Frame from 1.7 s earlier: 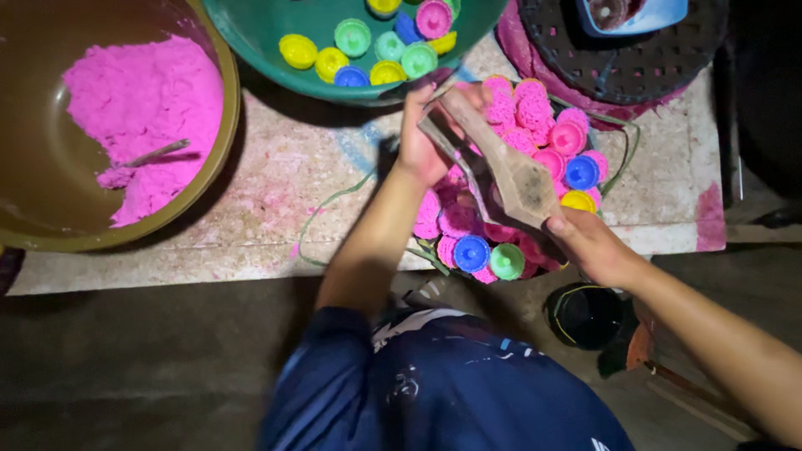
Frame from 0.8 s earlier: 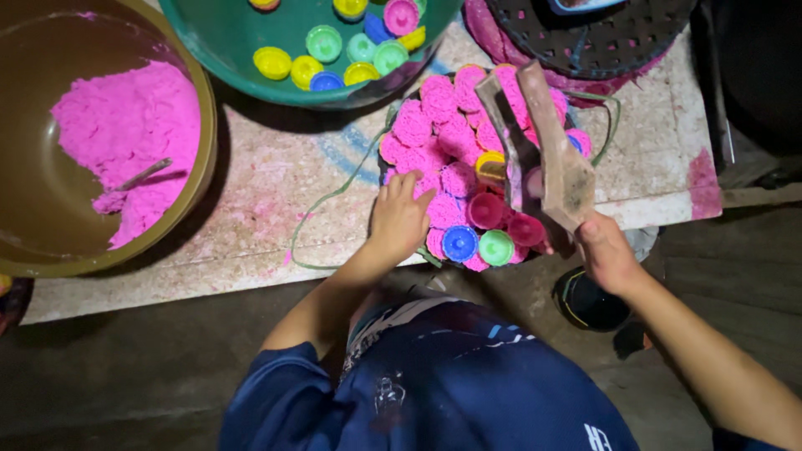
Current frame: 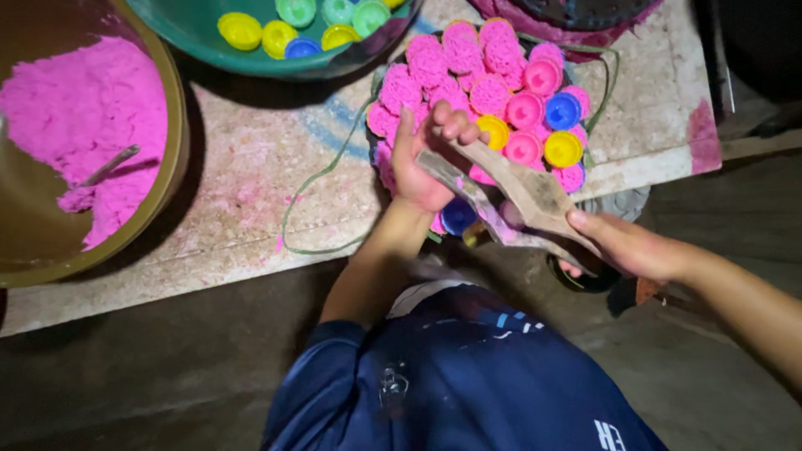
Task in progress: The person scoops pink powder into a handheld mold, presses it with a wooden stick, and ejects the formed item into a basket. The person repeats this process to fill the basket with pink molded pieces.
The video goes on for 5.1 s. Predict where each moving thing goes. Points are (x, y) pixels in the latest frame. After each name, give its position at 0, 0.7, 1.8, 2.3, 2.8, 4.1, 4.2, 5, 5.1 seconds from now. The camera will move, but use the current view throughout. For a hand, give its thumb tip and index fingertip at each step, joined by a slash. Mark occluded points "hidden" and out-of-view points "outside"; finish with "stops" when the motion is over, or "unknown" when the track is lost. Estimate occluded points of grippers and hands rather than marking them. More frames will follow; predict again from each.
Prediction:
wooden press plunger with white piston: (536, 198) (492, 192) (510, 184) (513, 187) (527, 163) outside outside outside outside
wooden press mold with brass barrel: (499, 223) (465, 208) (485, 203) (477, 187) (485, 166) outside outside outside outside
thin scooping spatula: (108, 167) (108, 167) (108, 167) (108, 167) (108, 167) (108, 167) (108, 167) (101, 283) (104, 299)
left hand: (400, 105)/(441, 114) (375, 103)/(403, 128) (397, 96)/(418, 119) (449, 187)/(454, 174) (436, 237)/(438, 205) outside outside outside outside
right hand: (568, 216)/(552, 256) (525, 215)/(521, 224) (540, 201)/(543, 220) (548, 212)/(546, 209) (549, 241)/(539, 215) outside outside (59, 328)/(61, 311) (40, 367)/(33, 344)

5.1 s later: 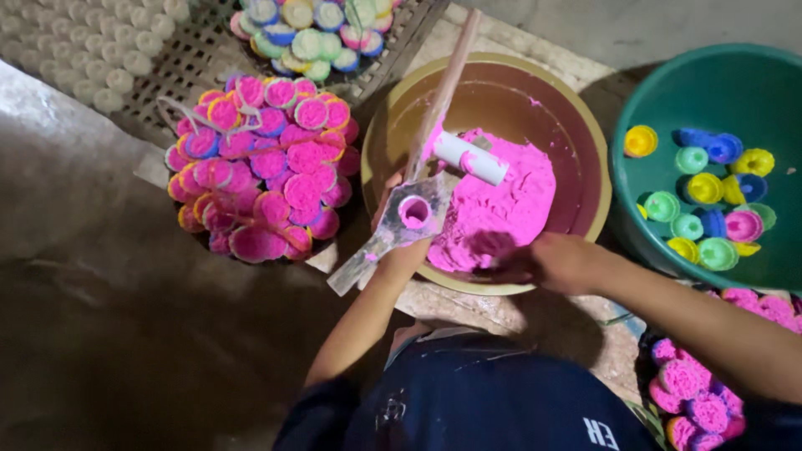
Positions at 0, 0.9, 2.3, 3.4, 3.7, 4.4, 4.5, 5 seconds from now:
wooden press plunger with white piston: (430, 138) (470, 164) (404, 97) (439, 124) (405, 134) (714, 285) (745, 352) outside
wooden press mold with brass barrel: (415, 213) (428, 223) (383, 172) (378, 192) (361, 201) (530, 296) (542, 306) (722, 411)
thin scooping spatula: (504, 267) (503, 239) (461, 208) (517, 186) (503, 177) (464, 184) (460, 185) (438, 190)
left hand: (437, 199)/(419, 177) (453, 233)/(442, 208) (412, 172)/(390, 132) (400, 223)/(399, 212) (380, 228)/(385, 211) (540, 337)/(570, 275) (557, 333)/(587, 279) (714, 438)/(747, 412)
right hand: (516, 277)/(500, 261) (583, 284)/(543, 237) (497, 242)/(493, 217) (544, 223)/(534, 202) (515, 216)/(514, 194) (715, 296)/(754, 195) (712, 354)/(793, 273) outside

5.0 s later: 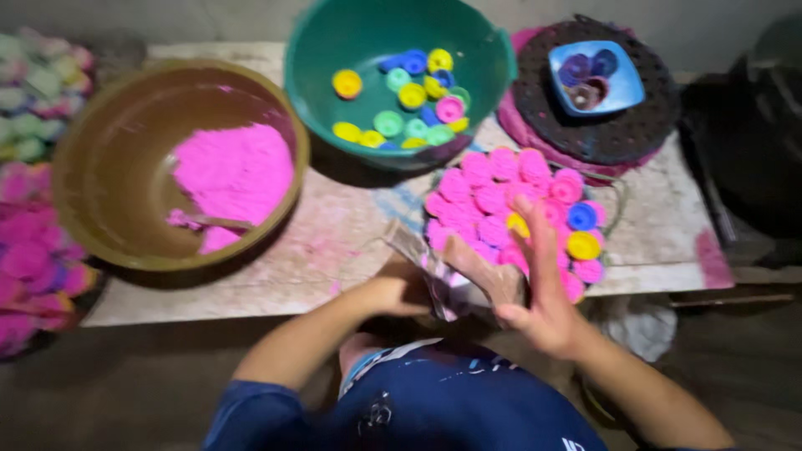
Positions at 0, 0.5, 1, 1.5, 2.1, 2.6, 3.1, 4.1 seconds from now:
wooden press plunger with white piston: (495, 286) (623, 248) (637, 227) (603, 228) (608, 223) (603, 220) (613, 236) (687, 215)
wooden press mold with brass barrel: (445, 286) (572, 251) (598, 246) (572, 236) (577, 228) (574, 227) (579, 240) (642, 208)
left hand: (448, 310)/(459, 276) (530, 153)/(582, 133) (542, 165)/(556, 160) (520, 165)/(533, 169) (523, 158)/(539, 163) (526, 155)/(541, 161) (535, 183)/(563, 195) (543, 235)/(543, 234)
right hand: (507, 312)/(515, 230) (669, 272)/(591, 289) (681, 252)/(647, 286) (635, 252)/(626, 289) (639, 247)/(632, 282) (638, 241)/(633, 277) (650, 250)/(632, 273) (715, 241)/(653, 248)

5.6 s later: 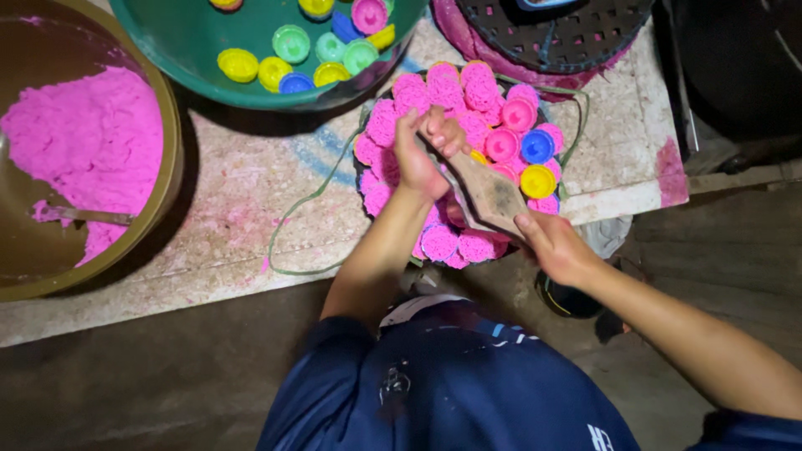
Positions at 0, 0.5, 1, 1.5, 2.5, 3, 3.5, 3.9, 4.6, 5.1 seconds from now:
wooden press plunger with white piston: (494, 197) (494, 188) (512, 180) (521, 181) (652, 189) (495, 406) outside outside outside outside
wooden press mold with brass barrel: (467, 210) (472, 202) (490, 192) (492, 183) (624, 190) (438, 389) outside outside outside outside
thin scooping spatula: (88, 215) (88, 215) (88, 215) (88, 215) (88, 215) (88, 215) (88, 215) hidden hidden (62, 247)
left hand: (417, 110)/(429, 134) (425, 99)/(437, 122) (432, 94)/(447, 116) (457, 180)/(460, 160) (459, 167)/(457, 161) (478, 397)/(485, 371) outside/(99, 446) outside outside outside
right hand: (524, 214)/(521, 231) (527, 204)/(527, 223) (537, 197)/(538, 219) (551, 206)/(548, 221) (640, 236)/(603, 222) (521, 409)/(506, 334) outside outside outside outside

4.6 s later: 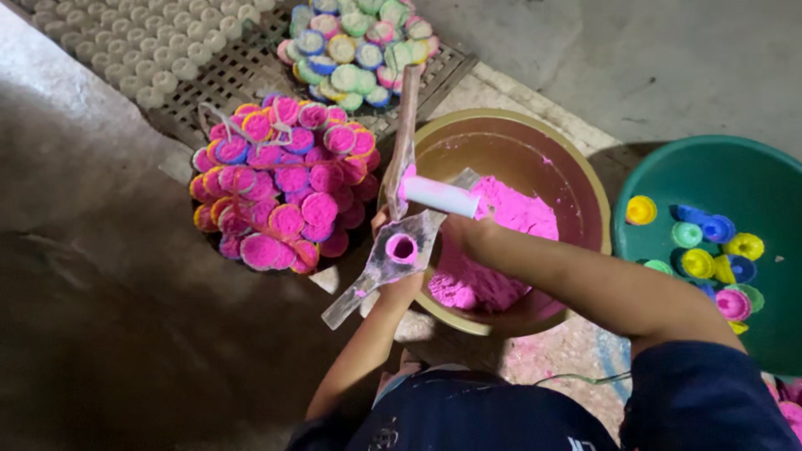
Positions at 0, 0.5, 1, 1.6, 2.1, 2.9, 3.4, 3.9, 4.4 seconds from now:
wooden press plunger with white piston: (400, 175) (411, 164) (503, 214) (479, 203) (457, 195) (450, 148) (441, 143) (458, 162) (477, 194)
wooden press mold with brass barrel: (401, 248) (410, 235) (453, 265) (439, 259) (428, 248) (421, 235) (433, 218) (393, 229) (400, 249)
thin scooping spatula: hidden (492, 274) (535, 269) (508, 253) (508, 251) (477, 240) (472, 245) (537, 241) (531, 255)
left hand: (428, 233)/(423, 217) (434, 225)/(420, 209) (482, 270)/(470, 218) (462, 254)/(456, 214) (453, 244)/(447, 203) (441, 213)/(420, 176) (442, 218)/(394, 163) (420, 256)/(424, 238) (420, 279)/(423, 273)
right hand: (458, 233)/(451, 225) (506, 297)/(506, 287) (576, 301)/(556, 278) (620, 317)/(579, 278) (603, 309)/(565, 270) (500, 287)/(499, 254) (494, 280)/(494, 257) (558, 291)/(553, 262) (574, 295)/(562, 268)

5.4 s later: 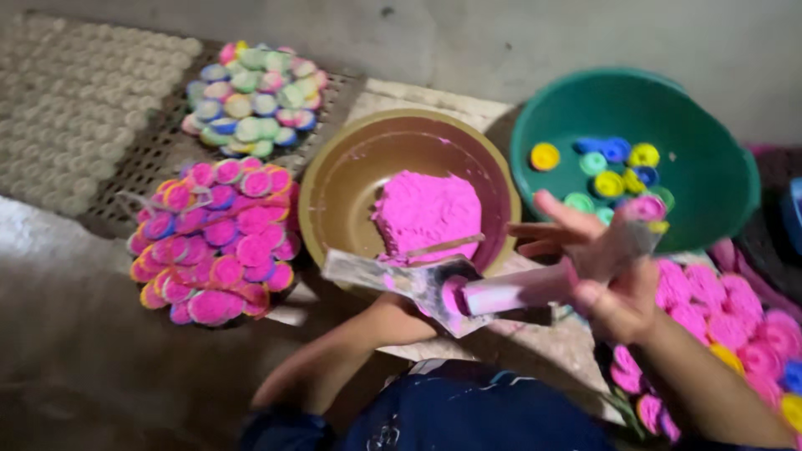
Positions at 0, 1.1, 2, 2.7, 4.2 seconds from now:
wooden press plunger with white piston: (595, 269) outside outside outside outside
wooden press mold with brass barrel: (451, 296) outside outside outside (795, 378)
left hand: (470, 321)/(481, 286) (763, 258)/outside (719, 392)/(720, 390) (774, 275)/outside (731, 275)/(741, 291)
right hand: (574, 296)/(576, 207) outside outside outside outside

